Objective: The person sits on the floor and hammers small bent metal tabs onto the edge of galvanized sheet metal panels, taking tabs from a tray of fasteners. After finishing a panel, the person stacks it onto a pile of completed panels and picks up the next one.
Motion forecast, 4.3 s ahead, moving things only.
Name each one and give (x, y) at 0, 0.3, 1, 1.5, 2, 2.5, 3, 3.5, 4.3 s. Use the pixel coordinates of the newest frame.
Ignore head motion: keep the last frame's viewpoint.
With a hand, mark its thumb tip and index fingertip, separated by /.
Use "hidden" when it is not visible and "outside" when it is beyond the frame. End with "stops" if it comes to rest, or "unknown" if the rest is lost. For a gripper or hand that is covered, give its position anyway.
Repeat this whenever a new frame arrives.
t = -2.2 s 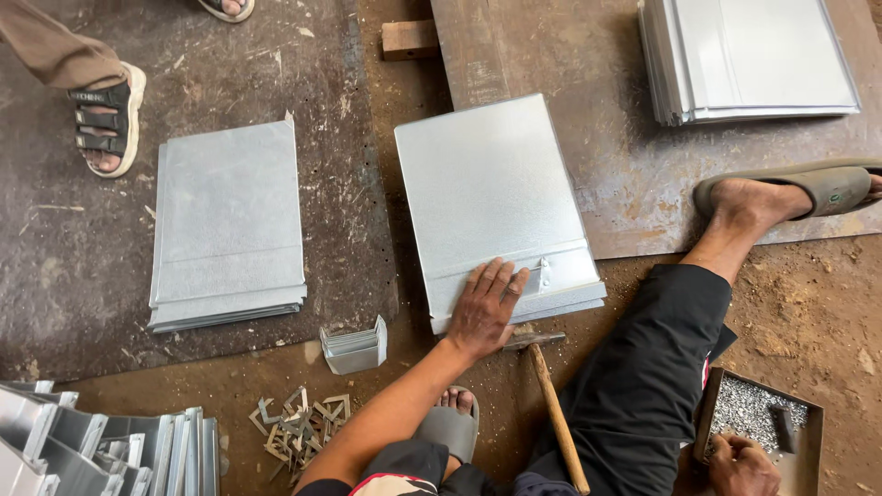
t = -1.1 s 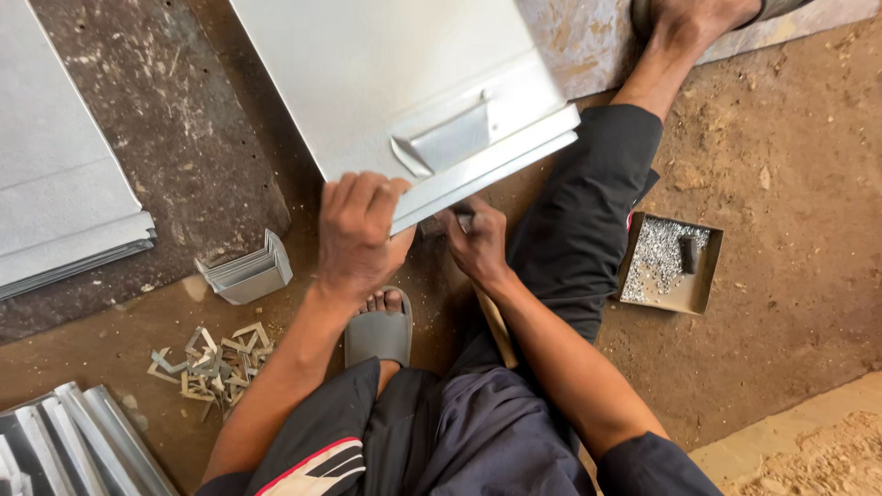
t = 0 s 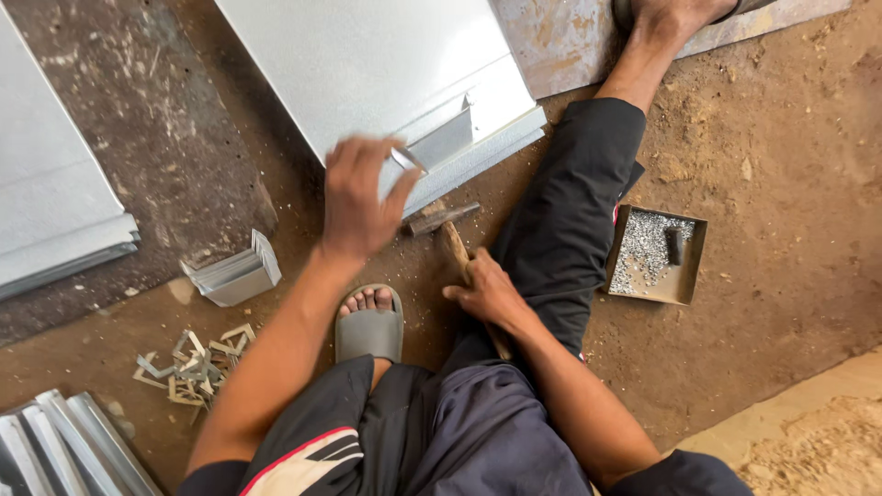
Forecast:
wooden-handled hammer: (460, 262) (467, 258) (461, 232) (457, 205) (461, 220) (475, 221) (491, 271) (466, 268) (466, 268)
galvanized sheet metal panel: (386, 80) (389, 74) (399, 80) (384, 61) (398, 69) (397, 65) (390, 64) (378, 38) (378, 58)
left hand: (421, 167)/(403, 142) (431, 126)/(430, 123) (437, 130)/(436, 121) (434, 134)/(433, 123) (435, 131)/(432, 119) (436, 131)/(430, 119) (435, 132)/(427, 120) (432, 126)/(426, 118) (406, 214)/(403, 183)
right hand: (448, 274)/(470, 260) (487, 285)/(492, 296) (485, 254)/(485, 264) (492, 254)/(486, 276) (479, 251)/(486, 271) (492, 259)/(492, 281) (506, 284)/(502, 315) (633, 241)/(645, 237) (497, 234)/(497, 230)

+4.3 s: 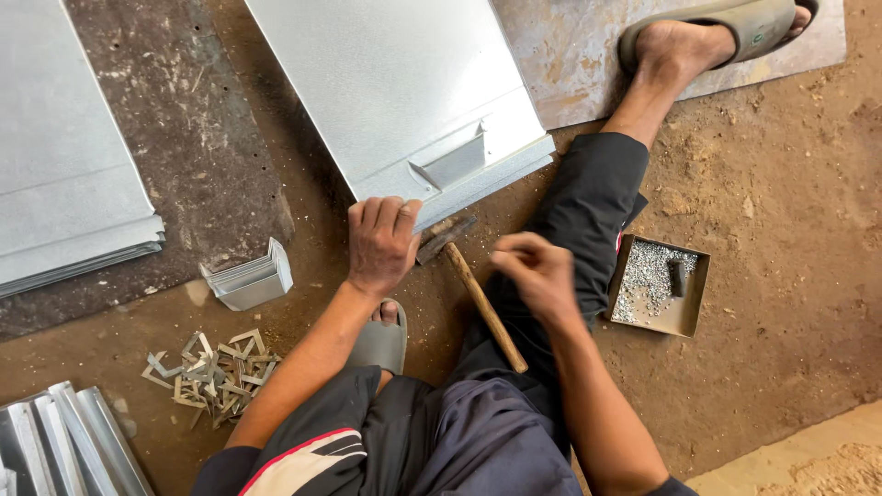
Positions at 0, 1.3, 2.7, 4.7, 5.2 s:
wooden-handled hammer: (473, 289) (495, 255) (457, 216) (474, 263) (474, 261)
galvanized sheet metal panel: (402, 90) (413, 106) (420, 93) hidden outside
right hand: (504, 257)/(505, 253) (508, 294)/(506, 318) (479, 260)/(483, 276) (468, 285)/(477, 298) (469, 285)/(477, 296)

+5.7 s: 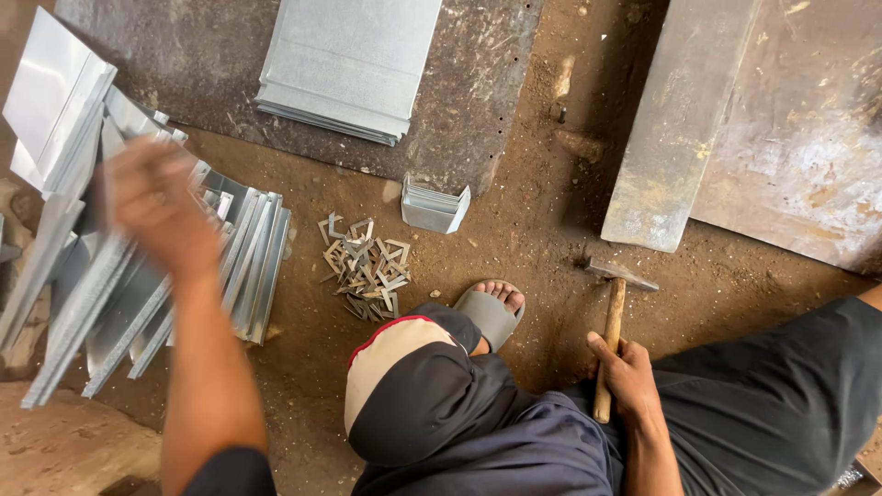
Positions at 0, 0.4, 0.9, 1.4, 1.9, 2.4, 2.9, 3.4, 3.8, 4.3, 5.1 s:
galvanized sheet metal panel: (351, 58) (353, 44) (327, 12) outside (641, 132) (684, 155) (694, 141) (694, 141) (694, 141) (694, 141) (702, 116)
small bent metal tab: hidden hidden hidden hidden hidden hidden (434, 203) (564, 198) (651, 218) (655, 219) (660, 208)
left hand: (178, 163)/(173, 150) (352, 130)/(352, 125) (327, 26)/(328, 34) outside (568, 227)/(576, 223) (557, 228)/(563, 226) (441, 231)/(438, 210) (547, 200)/(553, 191) (648, 213)/(652, 204) (644, 213)/(649, 210) (657, 282)/(688, 225)
right hand: (592, 337)/(592, 352) (598, 350)/(594, 363) (592, 345)/(592, 361) (617, 333)/(642, 324) (666, 288)/(661, 275) (720, 276)/(702, 280) (584, 335)/(606, 348) (598, 330)/(620, 339) (810, 471)/(821, 469) (757, 464)/(756, 464) (656, 325)/(661, 320)

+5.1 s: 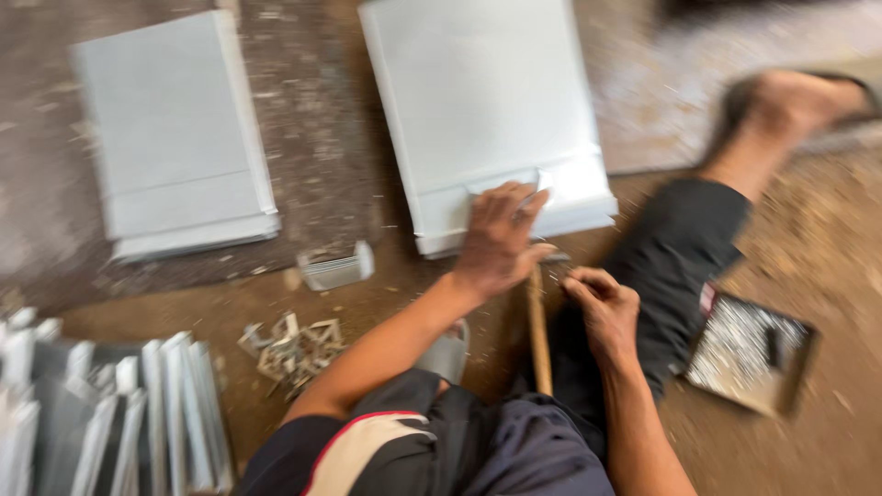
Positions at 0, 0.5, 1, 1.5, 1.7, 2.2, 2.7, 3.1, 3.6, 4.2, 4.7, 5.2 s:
wooden-handled hammer: (537, 314) (537, 314) (537, 314) (537, 314) (551, 308) (589, 270) (571, 256) (574, 261) (601, 264) (605, 250) (630, 293) (553, 253)
galvanized sheet metal panel: (485, 113) (481, 128) (476, 142) (479, 150) (473, 147) (478, 147) (476, 153) (479, 158) (474, 158) (473, 148) (477, 164) (474, 145)
left hand: (546, 253)/(540, 196) (503, 231)/(520, 178) (507, 238)/(517, 174) (500, 241)/(518, 181) (500, 237)/(515, 187) (535, 253)/(517, 189) (543, 245)/(519, 188) stops
right hand: (571, 285)/(574, 279) (547, 250)/(555, 233) (537, 248)/(539, 246) (525, 306)/(551, 288) (535, 336)/(550, 337) (589, 313)/(580, 338) (574, 296)/(574, 319) (573, 300)/(572, 315) (579, 298)/(564, 323) (587, 298)/(570, 324) (585, 314)/(568, 333) (556, 298)/(546, 332)

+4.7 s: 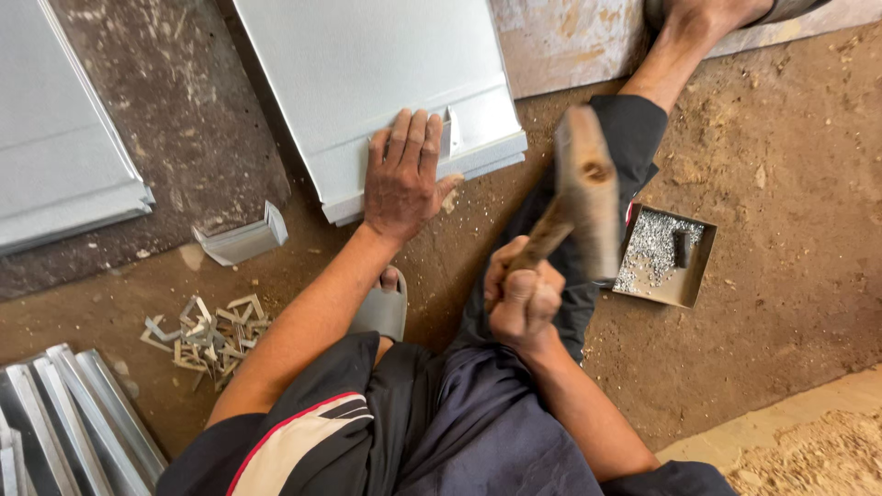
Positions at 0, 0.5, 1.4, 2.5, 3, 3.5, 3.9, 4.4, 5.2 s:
wooden-handled hammer: (558, 220) (479, 186) (528, 196) (481, 246) stops
galvanized sheet metal panel: (383, 90) (376, 66) (373, 67) (416, 114) (364, 36) (364, 33) (364, 33) (364, 33) (398, 46)
small bent metal tab: (438, 136) (437, 131) (436, 134) (414, 154) (430, 136) (406, 127) (403, 129) (405, 125) (430, 95)
left hand: (463, 181)/(434, 116) (464, 174)/(432, 115) (456, 171)/(430, 109) (416, 183)/(406, 138) (414, 182)/(427, 128) (411, 154)/(412, 106) (408, 148)/(409, 107) (411, 148)/(411, 108) (424, 162)/(423, 63)
right hand: (516, 247)/(501, 268) (486, 234)/(480, 269) (533, 221)/(511, 265) (533, 257)/(546, 242) (638, 256)/(641, 267) unknown

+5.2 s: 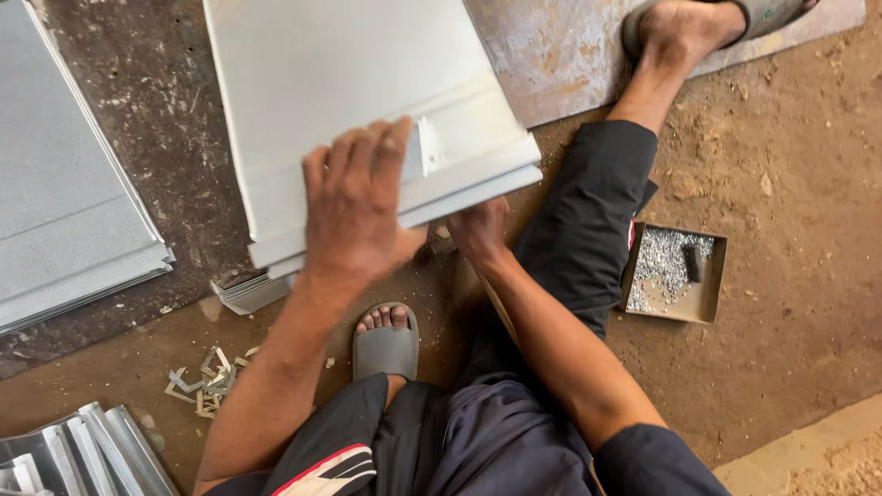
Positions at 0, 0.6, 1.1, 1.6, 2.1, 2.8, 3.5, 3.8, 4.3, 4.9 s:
wooden-handled hammer: (493, 300) (522, 307) (478, 212) (495, 227) (486, 219) (516, 243) (494, 220) (508, 290) (473, 269) (473, 269)
galvanized sheet metal panel: (372, 113) (361, 126) (362, 128) (365, 146) (362, 134) (364, 138) (359, 126) (359, 101) (384, 82) (384, 82)
small bent metal tab: (409, 152) (426, 189) (425, 190) (421, 188) (425, 188) (426, 187) (423, 187) (412, 193) (434, 163) (415, 174)
left hand: (411, 213)/(398, 125) (423, 228)/(422, 175) (416, 224)/(421, 176) (413, 215)/(418, 171) (415, 211)/(420, 173) (419, 211)/(420, 172) (418, 211)/(419, 172) (415, 215)/(417, 169) (440, 178)/(440, 144) (407, 228)/(388, 193)
right hand: (446, 195)/(446, 183) (521, 334)/(521, 323) (493, 257)/(501, 279) (499, 256)/(500, 278) (495, 259)/(498, 286) (497, 278)/(490, 294) (501, 264)/(507, 285) (496, 308)/(515, 331) (540, 205)/(551, 203) (552, 202)/(558, 199)

